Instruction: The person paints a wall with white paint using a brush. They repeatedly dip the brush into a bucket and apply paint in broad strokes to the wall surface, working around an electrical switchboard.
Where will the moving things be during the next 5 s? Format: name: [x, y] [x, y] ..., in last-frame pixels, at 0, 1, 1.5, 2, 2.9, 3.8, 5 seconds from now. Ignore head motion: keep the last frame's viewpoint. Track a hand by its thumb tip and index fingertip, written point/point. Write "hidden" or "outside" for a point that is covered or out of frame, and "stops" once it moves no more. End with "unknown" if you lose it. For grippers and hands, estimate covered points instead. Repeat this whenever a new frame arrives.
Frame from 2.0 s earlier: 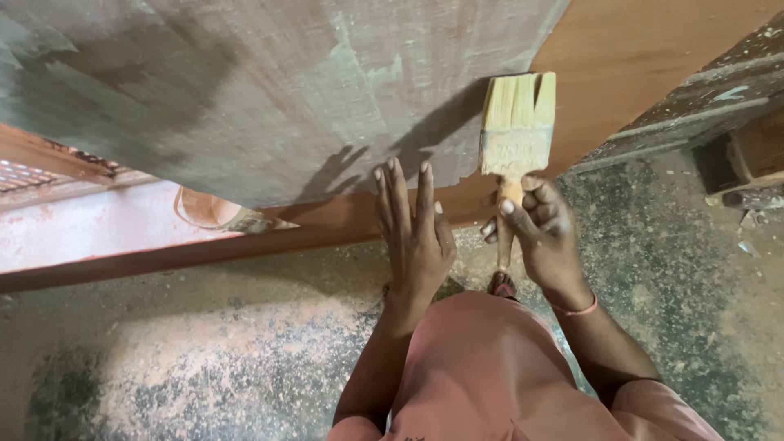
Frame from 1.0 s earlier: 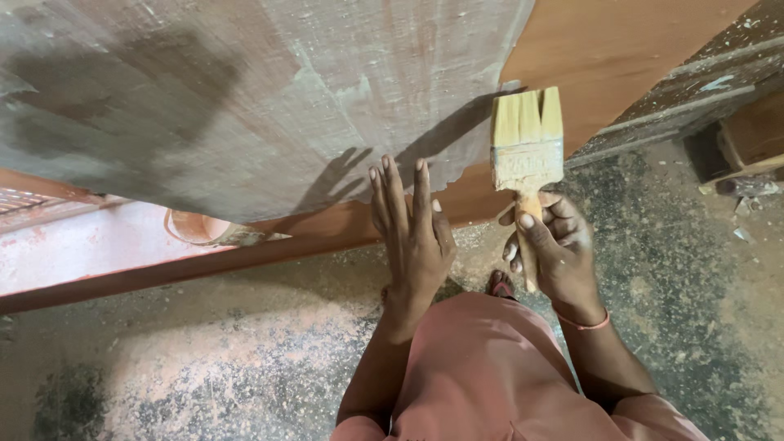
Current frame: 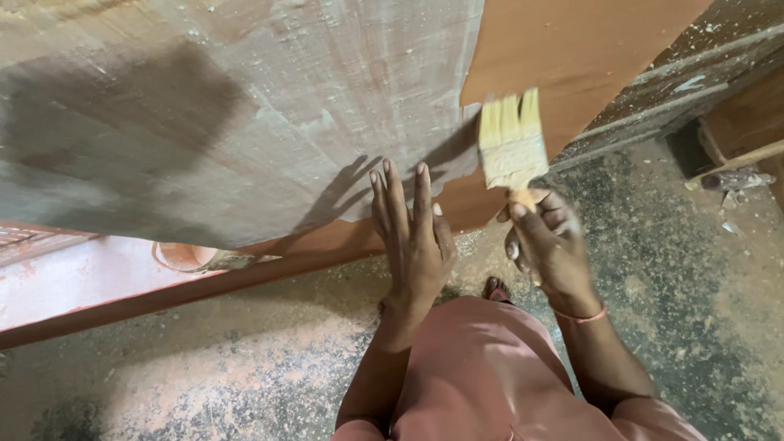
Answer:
wide paintbrush with wooden handle: [516, 165] [508, 169] [494, 198] [503, 172] [520, 180] [534, 171] [552, 192]
left hand: [434, 206]/[421, 166] [433, 203]/[419, 165] [425, 209]/[414, 166] [414, 234]/[410, 192] [449, 216]/[433, 176] [463, 206]/[437, 170] [461, 209]/[443, 172]
right hand: [518, 205]/[510, 205] [518, 214]/[511, 210] [500, 229]/[491, 229] [508, 214]/[496, 205] [529, 216]/[520, 213] [546, 205]/[537, 198] [561, 230]/[551, 220]

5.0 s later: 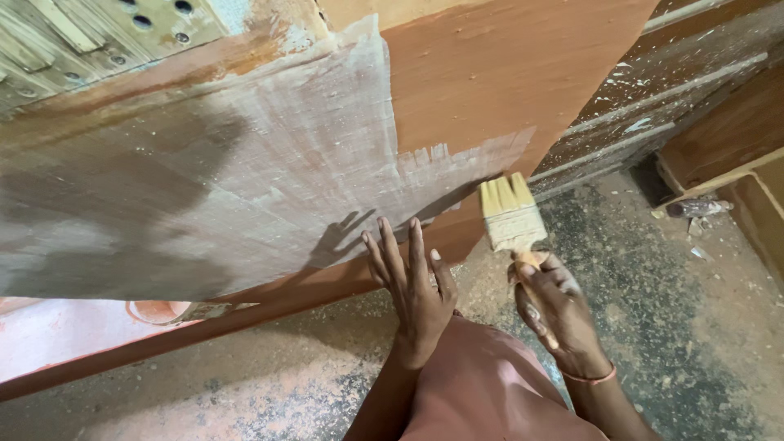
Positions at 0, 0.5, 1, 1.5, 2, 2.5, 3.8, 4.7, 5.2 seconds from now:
wide paintbrush with wooden handle: [517, 233] [534, 218] [553, 194] [446, 248] [571, 203] [545, 196] [544, 212] [576, 207] [460, 238]
left hand: [433, 253]/[414, 220] [436, 258]/[420, 223] [425, 259]/[406, 228] [410, 262]/[387, 230] [417, 263]/[398, 231] [412, 267]/[388, 237] [417, 265]/[385, 239] [441, 249]/[419, 219] [428, 266]/[388, 237]
right hand: [527, 269]/[519, 260] [546, 245]/[526, 247] [548, 241]/[552, 228] [478, 284]/[470, 272] [613, 244]/[590, 233] [538, 231]/[547, 228] [542, 246]/[549, 249] [573, 245]/[578, 235] [491, 268]/[484, 255]

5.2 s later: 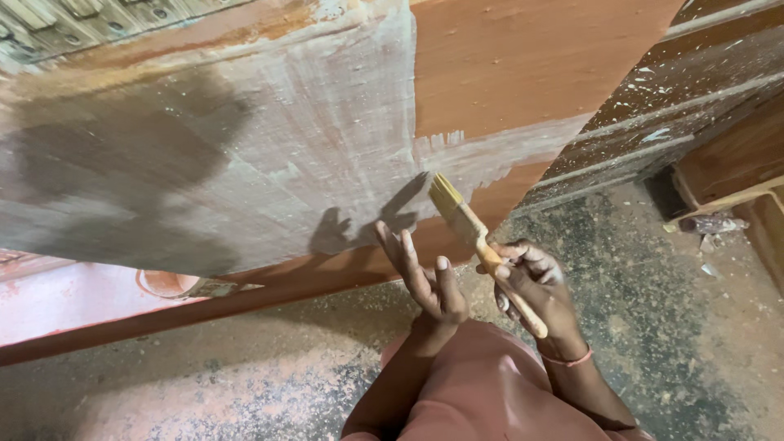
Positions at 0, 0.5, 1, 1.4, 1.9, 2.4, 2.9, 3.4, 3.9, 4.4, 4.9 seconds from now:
wide paintbrush with wooden handle: [474, 235] [570, 206] [544, 223] [492, 230] [504, 231] [457, 230] [398, 247] [530, 203] [460, 209] [477, 198] [459, 219]
left hand: [440, 260]/[402, 229] [445, 256]/[400, 226] [443, 257]/[399, 226] [418, 263]/[373, 228] [380, 272]/[339, 240] [363, 275]/[328, 243] [358, 278]/[323, 244] unknown
right hand: [503, 268]/[497, 254] [571, 244]/[573, 235] [560, 254]/[559, 241] [496, 264]/[497, 257] [496, 265]/[503, 257] [466, 266]/[470, 253] [432, 284]/[432, 274] [514, 244]/[524, 248] [498, 255]/[477, 235] [454, 243]/[472, 237] [480, 261]/[479, 244]

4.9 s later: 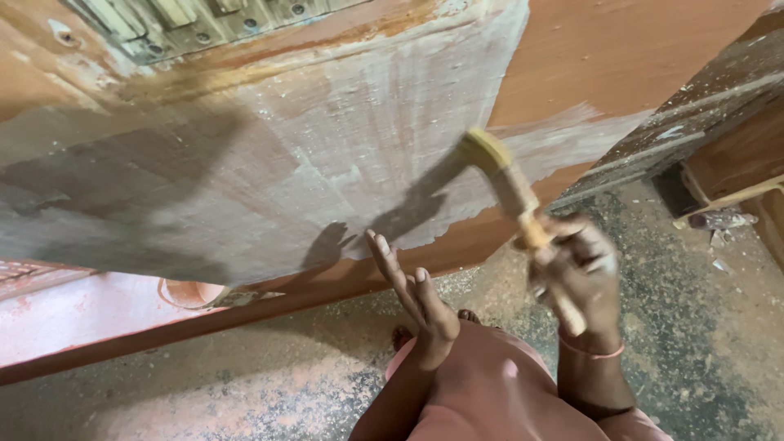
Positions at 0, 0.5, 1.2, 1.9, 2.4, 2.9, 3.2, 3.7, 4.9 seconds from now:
wide paintbrush with wooden handle: [521, 208] [640, 166] [663, 179] [465, 241] [647, 193] [467, 245] [533, 220] [573, 201] [541, 211]
left hand: [415, 273]/[379, 239] [419, 273]/[385, 241] [418, 271]/[379, 239] [417, 276]/[377, 243] [417, 274]/[385, 242] [407, 278]/[369, 244] [408, 275]/[373, 242] [416, 273]/[382, 240] [435, 270]/[398, 237]
right hand: [546, 250]/[544, 232] [616, 202]/[631, 203] [674, 219]/[668, 204] [502, 284]/[494, 267] [632, 225]/[640, 220] [481, 286]/[483, 275] [562, 246]/[557, 231] [569, 231]/[572, 223] [545, 242]/[542, 233]

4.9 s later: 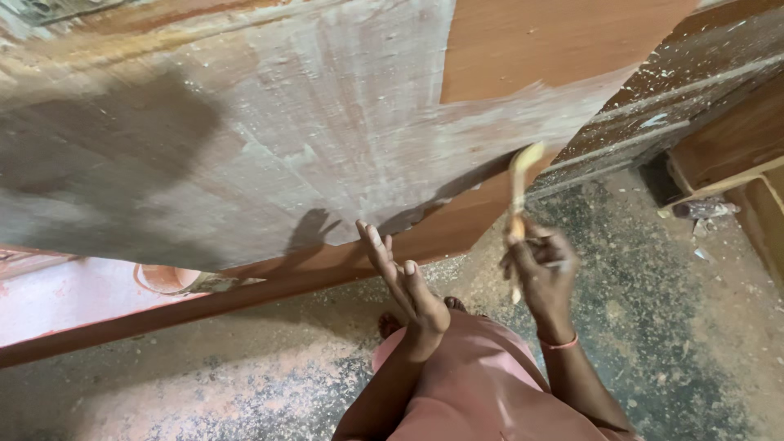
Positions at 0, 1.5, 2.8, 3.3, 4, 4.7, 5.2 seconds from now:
wide paintbrush with wooden handle: [517, 206] [622, 229] hidden [152, 276] [171, 307] [200, 293] [152, 298]
left hand: [405, 263]/[369, 229] [371, 315]/[325, 297] outside [64, 431]/[43, 411] [78, 405]/[65, 379] stops
right hand: [520, 237]/[518, 228] [603, 249]/[615, 236] [175, 266]/[182, 265] [168, 291]/[171, 285] [202, 336]/[182, 312] [226, 309]/[228, 309] [195, 324]/[167, 305]

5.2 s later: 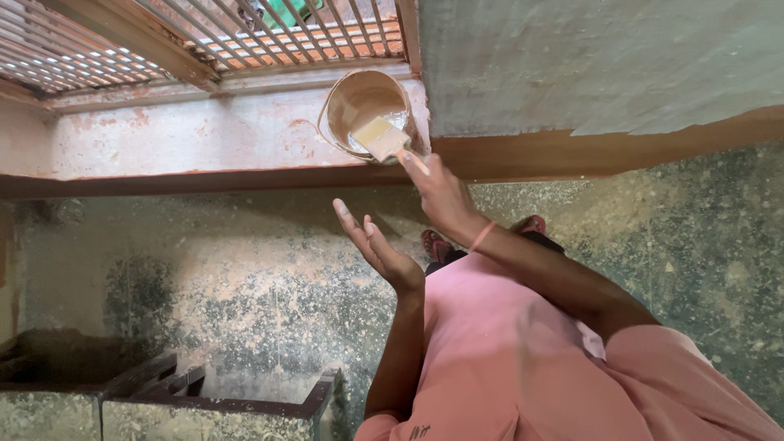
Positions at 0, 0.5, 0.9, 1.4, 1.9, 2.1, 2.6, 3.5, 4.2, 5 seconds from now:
wide paintbrush with wooden handle: [391, 146] [411, 176] [609, 190] [751, 182] [758, 174] [745, 164] outside [758, 151] outside outside
left hand: [366, 229]/[337, 202] [376, 234]/[346, 207] [422, 222]/[391, 193] [690, 195]/[653, 150] [746, 170]/[706, 118] [756, 160]/[717, 107] [748, 155]/[713, 105] [725, 152]/[684, 103] unknown
right hand: [427, 184]/[405, 157] [457, 207]/[432, 184] [624, 237]/[610, 213] [770, 217]/[751, 206] [764, 200]/[743, 194] [758, 184]/[740, 184] outside [758, 173]/[739, 168] outside outside

